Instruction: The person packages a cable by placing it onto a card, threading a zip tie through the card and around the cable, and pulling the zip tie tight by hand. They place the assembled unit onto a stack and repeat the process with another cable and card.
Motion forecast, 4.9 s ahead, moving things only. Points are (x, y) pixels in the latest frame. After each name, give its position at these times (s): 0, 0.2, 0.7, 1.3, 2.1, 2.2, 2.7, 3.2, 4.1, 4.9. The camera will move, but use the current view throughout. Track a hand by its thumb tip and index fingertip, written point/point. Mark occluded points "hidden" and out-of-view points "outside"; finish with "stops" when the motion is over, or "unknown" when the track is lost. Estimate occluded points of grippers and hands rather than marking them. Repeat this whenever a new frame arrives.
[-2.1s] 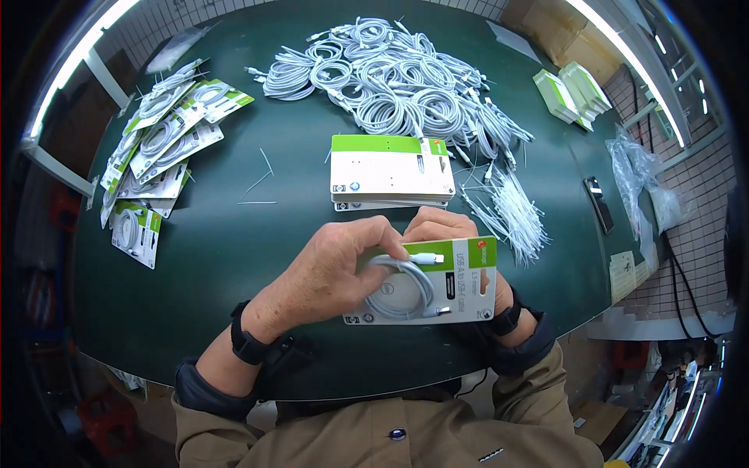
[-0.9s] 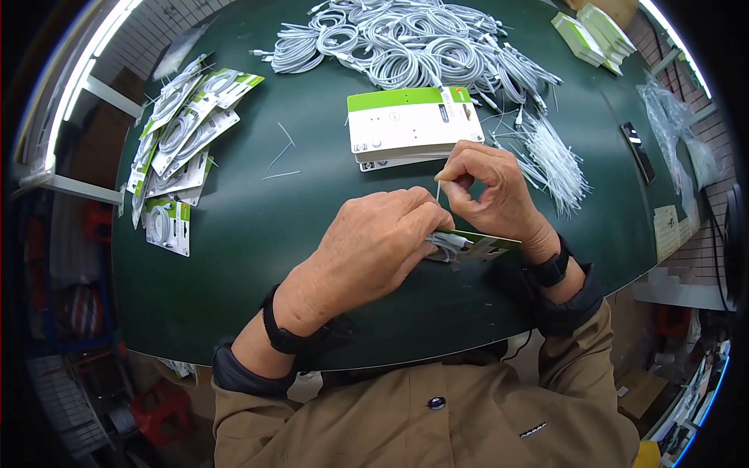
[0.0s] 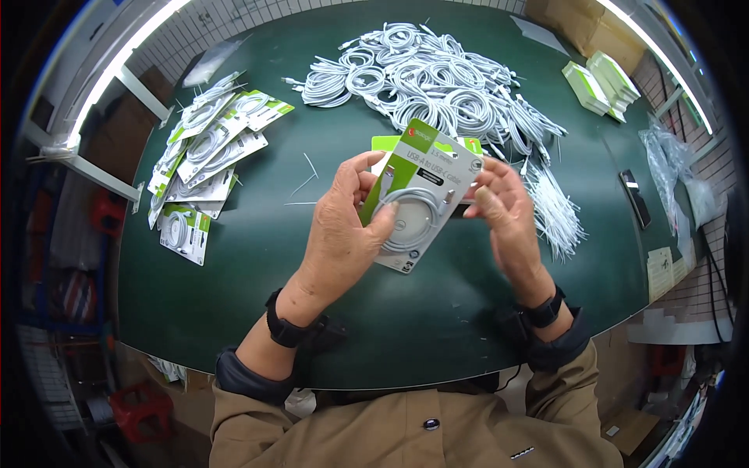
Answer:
green and white packaging card with coiled cable: (418, 199) (432, 203) (429, 213) (432, 206) (437, 207) (437, 206) (436, 207) (444, 205) (456, 196) (437, 223)
left hand: (389, 207)/(392, 164) (404, 213)/(409, 166) (424, 219)/(440, 195) (423, 213)/(430, 187) (427, 211)/(439, 190) (427, 211)/(438, 191) (428, 210)/(436, 193) (427, 213)/(433, 192) (434, 219)/(419, 190) (404, 222)/(411, 173)
right hand: (486, 180)/(478, 162) (444, 214)/(432, 196) (437, 222)/(428, 200) (448, 217)/(446, 187) (451, 212)/(455, 194) (451, 212)/(455, 196) (446, 211)/(452, 204) (454, 209)/(462, 207) (460, 198)/(471, 192) (473, 205)/(489, 161)

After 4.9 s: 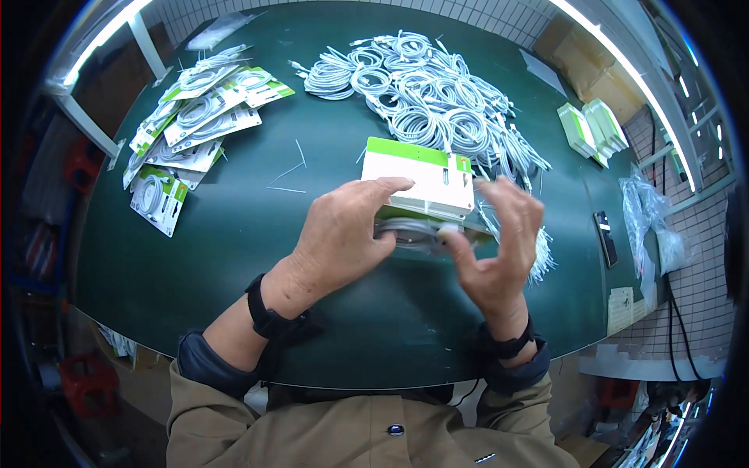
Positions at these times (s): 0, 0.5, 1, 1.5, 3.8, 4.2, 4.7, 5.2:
green and white packaging card with coiled cable: (424, 232) (427, 214) (410, 225) (358, 199) (380, 212) stops
white zip tie: hidden hidden hidden hidden (476, 215) (492, 237) (469, 272) (451, 259)
left hand: (390, 226)/(408, 178) (400, 207)/(378, 150) (406, 227)/(408, 200) (368, 214)/(360, 183) (383, 248)/(382, 228) (383, 242)/(377, 232) unknown
right hand: (461, 220)/(488, 182) (439, 232)/(453, 211) (423, 245)/(432, 215) (502, 231)/(505, 224) (472, 218)/(472, 218) (485, 237)/(487, 230) (459, 275)/(464, 265) (451, 261)/(452, 251)

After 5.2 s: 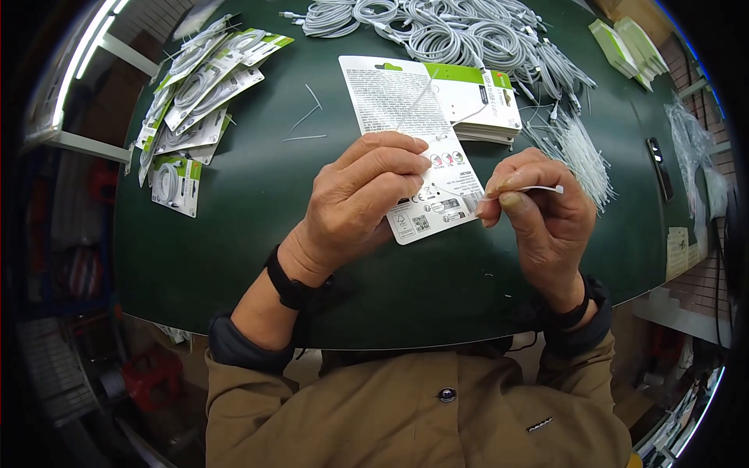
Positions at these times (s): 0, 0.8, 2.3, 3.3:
green and white packaging card with coiled cable: (411, 149) (426, 202) (429, 174) (429, 176)
white zip tie: (503, 193) (487, 205) (441, 192) (454, 205)
left hand: (422, 193)/(412, 184) (454, 228)/(447, 219) (421, 163)/(423, 131) (416, 161)/(421, 128)
right hand: (503, 195)/(503, 182) (472, 222)/(468, 210) (452, 192)/(447, 190) (446, 210)/(466, 210)

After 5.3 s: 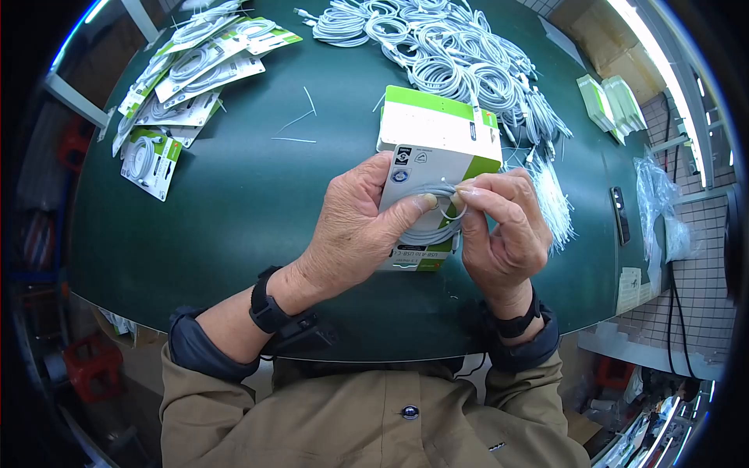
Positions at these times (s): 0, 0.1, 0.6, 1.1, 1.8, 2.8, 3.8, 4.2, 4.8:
green and white packaging card with coiled cable: (431, 208) (431, 209) (432, 210) (430, 218) (453, 234) (438, 239) (427, 209) (408, 193) (431, 170)
white zip tie: (452, 214) (451, 215) (442, 219) (440, 219) (444, 234) (442, 183) (423, 174) (406, 154) (424, 131)
left hand: (431, 199)/(434, 171) (431, 201)/(435, 172) (429, 208)/(432, 176) (425, 211)/(429, 176) (433, 230)/(441, 191) (437, 219)/(419, 195) (425, 185)/(410, 152) (406, 162)/(389, 135) (404, 177)/(397, 148)
right hand: (458, 195)/(465, 188) (458, 194)/(463, 186) (451, 210)/(450, 208) (450, 205)/(451, 194) (458, 197)/(448, 192) (455, 163)/(451, 167) (437, 188)/(445, 167) (419, 197)/(447, 137) (441, 181)/(465, 139)

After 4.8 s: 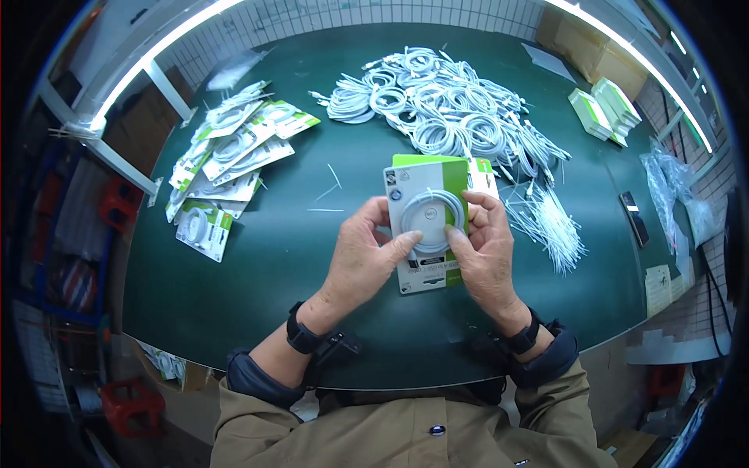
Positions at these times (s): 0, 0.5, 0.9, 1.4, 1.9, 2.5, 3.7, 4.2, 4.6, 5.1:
green and white packaging card with coiled cable: (428, 226) (437, 229) (241, 99) (183, 147) stops
coiled white USB cable: (390, 101) (390, 101) (390, 101) (390, 101) (383, 108) (402, 91) (476, 195) (449, 214) (428, 236) (421, 251)
left hand: (417, 234)/(410, 211) (419, 232)/(416, 211) (220, 117)/(222, 117) (346, 139)/(341, 126) (368, 123)/(381, 104) (384, 93)/(389, 88) (467, 252)/(475, 237) (401, 203)/(427, 202) (381, 200)/(415, 196) (411, 222)/(427, 225)
right hand: (449, 233)/(464, 193) (457, 232)/(470, 197) (443, 237)/(447, 213) (426, 256)/(427, 251) (425, 261)/(426, 256) (431, 260)/(433, 255) (501, 210)/(473, 198) (477, 216)/(452, 202) (459, 225)/(432, 211) (449, 232)/(426, 230)

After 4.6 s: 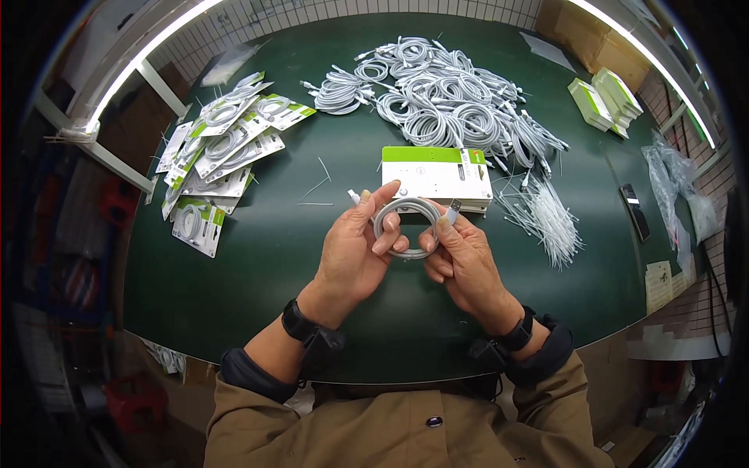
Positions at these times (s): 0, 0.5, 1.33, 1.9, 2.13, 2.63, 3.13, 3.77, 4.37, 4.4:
coiled white USB cable: (408, 227) (401, 242) (394, 266) (410, 249) (417, 212) (421, 217) (407, 218) (420, 233) (446, 210) (450, 206)
left hand: (363, 190)/(399, 185) (394, 212)/(412, 215) (401, 258)/(405, 252) (412, 239)/(405, 202) (434, 246)/(427, 183) (435, 260)/(453, 235) (421, 251)/(426, 242) (414, 264)/(434, 260) (420, 253)/(439, 249) (425, 248)/(443, 242)
right hand: (444, 215)/(418, 201) (435, 222)/(412, 220) (414, 254)/(413, 276) (432, 243)/(432, 261) (461, 208)/(447, 233) (454, 213)/(442, 185) (440, 247)/(440, 191) (437, 262)/(438, 242) (455, 249)/(455, 233) (458, 245)/(458, 229)

